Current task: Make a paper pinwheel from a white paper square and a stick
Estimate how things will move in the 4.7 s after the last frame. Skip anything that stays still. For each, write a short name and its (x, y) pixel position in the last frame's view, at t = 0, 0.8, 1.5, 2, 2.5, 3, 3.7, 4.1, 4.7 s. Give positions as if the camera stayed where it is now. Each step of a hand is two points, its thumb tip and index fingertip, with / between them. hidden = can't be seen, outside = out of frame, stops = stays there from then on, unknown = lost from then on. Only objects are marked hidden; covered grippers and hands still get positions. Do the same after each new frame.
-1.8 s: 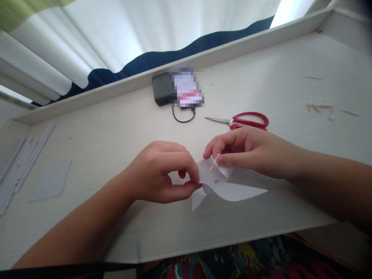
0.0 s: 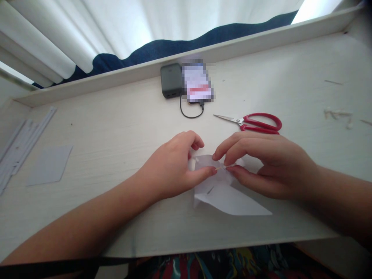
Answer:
white paper pinwheel: (221, 188) (223, 167) (225, 181) (223, 189) (224, 192) (221, 196) (221, 176) (226, 184) (227, 185)
left hand: (215, 167)/(203, 149) (205, 152)/(210, 152) (216, 164)/(208, 159) (218, 170)/(200, 162) (220, 167)/(197, 164) (212, 153)/(195, 151) (201, 165)/(205, 167) (214, 170)/(218, 171) (219, 167)/(214, 164)
right hand: (234, 172)/(229, 174) (235, 151)/(237, 148) (233, 163)/(235, 162) (232, 175)/(237, 173) (230, 175)/(243, 176) (225, 173)/(239, 171) (229, 157)/(238, 157) (231, 166)/(234, 164) (230, 167)/(234, 166)

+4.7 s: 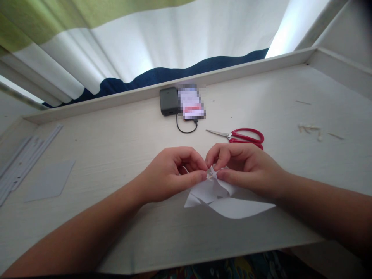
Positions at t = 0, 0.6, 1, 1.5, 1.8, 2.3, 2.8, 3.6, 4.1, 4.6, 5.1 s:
white paper pinwheel: (216, 193) (221, 197) (218, 193) (215, 189) (216, 191) (213, 199) (214, 203) (212, 202) (212, 203) (210, 200) (211, 185)
left hand: (209, 177)/(206, 175) (212, 179)/(193, 167) (207, 168)/(196, 164) (200, 180)/(196, 166) (206, 181)/(195, 176) (202, 191)/(199, 187) (203, 192)/(214, 187) (202, 187)/(216, 191) (203, 188)/(212, 186) (207, 184)/(206, 183) (206, 172)/(213, 168)
right hand: (218, 177)/(221, 177) (224, 180)/(231, 180) (223, 177)/(233, 178) (222, 175)/(228, 177) (224, 176)/(228, 180) (225, 187)/(227, 189) (225, 187)/(226, 192) (219, 193)/(223, 204) (220, 193)/(223, 203) (220, 192)/(222, 199) (221, 180)/(222, 185)

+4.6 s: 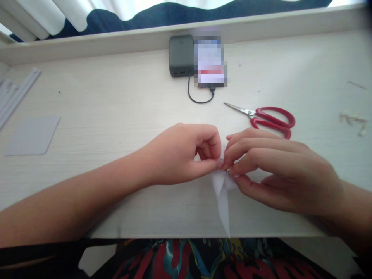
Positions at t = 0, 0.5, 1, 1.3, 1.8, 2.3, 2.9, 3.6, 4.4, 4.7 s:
white paper pinwheel: (222, 183) (226, 166) (225, 157) (225, 157) (228, 148) (227, 149) (233, 142) (231, 141) (232, 141) (228, 141)
left hand: (219, 165)/(218, 163) (223, 150)/(232, 147) (227, 154)/(233, 141) (227, 156)/(232, 137) (241, 161)/(248, 136) (241, 162)/(243, 131) (236, 157)/(233, 128) (235, 155)/(230, 128) (241, 162)/(236, 132) (240, 162)/(234, 131)
right hand: (235, 176)/(239, 185) (238, 163)/(241, 169) (237, 162)/(238, 164) (235, 161)/(234, 162) (242, 161)/(243, 165) (242, 161)/(246, 167) (248, 154)/(251, 159) (243, 153)/(242, 154) (244, 150)/(244, 151) (240, 149)/(238, 150)

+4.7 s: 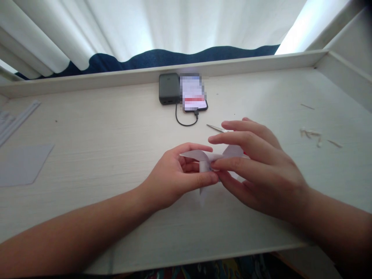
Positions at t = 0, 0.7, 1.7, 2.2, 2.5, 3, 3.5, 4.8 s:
white paper pinwheel: (209, 161) (207, 164) (210, 163) (210, 163) (215, 159) (216, 163) (227, 169) (212, 152)
left hand: (219, 180)/(214, 152) (214, 168)/(210, 152) (215, 178)/(212, 153) (213, 175)/(210, 149) (210, 169)/(213, 146) (214, 175)/(207, 161) (214, 174)/(213, 158) (217, 169)/(212, 157)
right hand: (220, 168)/(218, 169) (222, 171)/(216, 168) (222, 172)/(220, 173) (224, 169)/(221, 171) (227, 165)/(225, 166) (223, 165)/(220, 163) (220, 168)/(217, 159) (222, 159)/(228, 161)

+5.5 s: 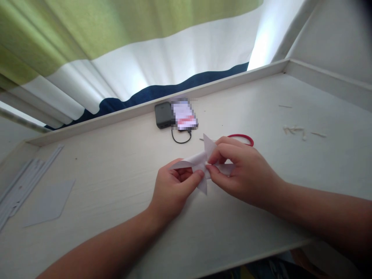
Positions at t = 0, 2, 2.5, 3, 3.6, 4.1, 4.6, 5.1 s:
white paper pinwheel: (203, 162) hidden (211, 163) (214, 160) (212, 156) (215, 147) (224, 122) (225, 121)
thin white stick: hidden hidden hidden hidden (43, 176) (44, 184) (97, 171) (102, 165)
left hand: (206, 173)/(196, 175) (83, 151)/(84, 150) (44, 183)/(39, 180) (34, 186)/(28, 182) (46, 182)/(41, 178) (52, 184)/(54, 180) (99, 173)/(103, 166) (99, 168)/(109, 161)

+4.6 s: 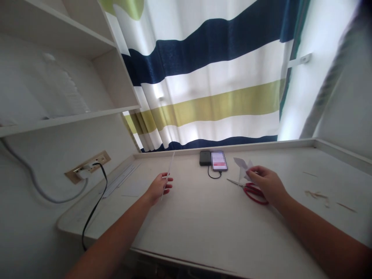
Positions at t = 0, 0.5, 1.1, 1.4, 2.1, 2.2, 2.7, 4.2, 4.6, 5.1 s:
white paper pinwheel: (244, 168) (246, 169) (257, 167) (249, 163) (242, 131) (244, 133) (248, 133) (241, 135) stops
thin white stick: (168, 175) (170, 173) (169, 175) (188, 167) (213, 134) (219, 138) (224, 141) stops
left hand: (169, 176)/(170, 174) (170, 174)/(173, 173) (171, 173)/(175, 173) (188, 168)/(191, 165) (214, 137)/(218, 129) (219, 138)/(225, 134) (224, 143)/(230, 133) stops
right hand: (246, 172)/(247, 173) (251, 171)/(252, 171) (259, 167)/(257, 166) (250, 162)/(253, 163) (241, 129)/(242, 130) (243, 128)/(244, 129) (246, 129)/(248, 128) (241, 131)/(242, 129) stops

